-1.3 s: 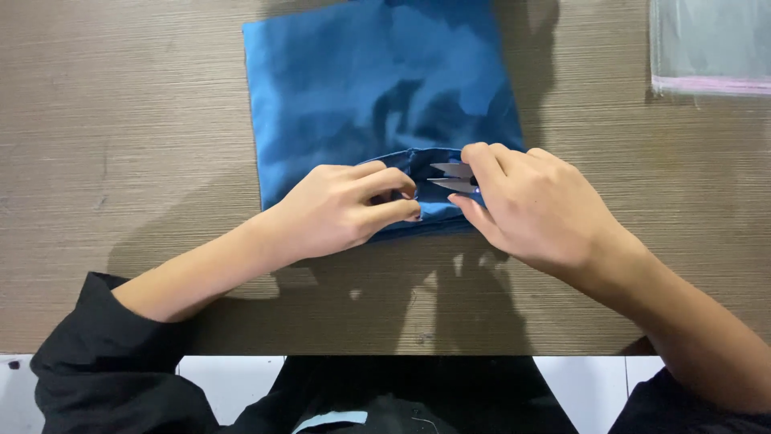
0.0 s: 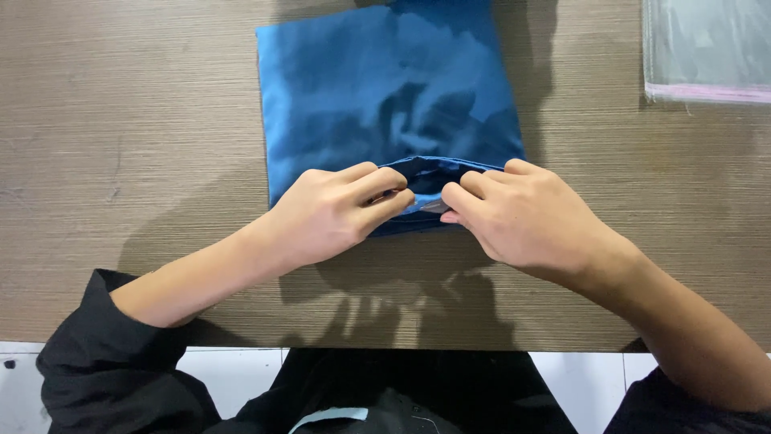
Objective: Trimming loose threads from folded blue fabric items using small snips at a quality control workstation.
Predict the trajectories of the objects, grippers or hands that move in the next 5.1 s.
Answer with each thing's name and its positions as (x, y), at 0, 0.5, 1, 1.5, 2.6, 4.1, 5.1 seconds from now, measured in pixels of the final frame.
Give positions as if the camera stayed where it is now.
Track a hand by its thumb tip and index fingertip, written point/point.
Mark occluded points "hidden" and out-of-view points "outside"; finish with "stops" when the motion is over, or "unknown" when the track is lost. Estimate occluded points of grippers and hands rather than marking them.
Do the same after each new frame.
folded blue fabric item: (388, 118) (389, 119) (387, 120) (385, 122) (386, 123) (385, 125) (371, 123)
small thread snips: (451, 206) (450, 206) (447, 208) (411, 206) (489, 202) (486, 145) (375, 162)
left hand: (384, 185)/(403, 196) (381, 181)/(400, 190) (381, 172)/(391, 182) (386, 189)/(389, 194) (348, 273)/(344, 255) (343, 167)/(343, 170) (328, 156)/(334, 159)
right hand: (444, 210)/(476, 214) (442, 210)/(475, 212) (440, 218)/(463, 206) (416, 216)/(421, 208) (485, 213)/(492, 198) (492, 147)/(480, 125) (375, 178)/(386, 165)

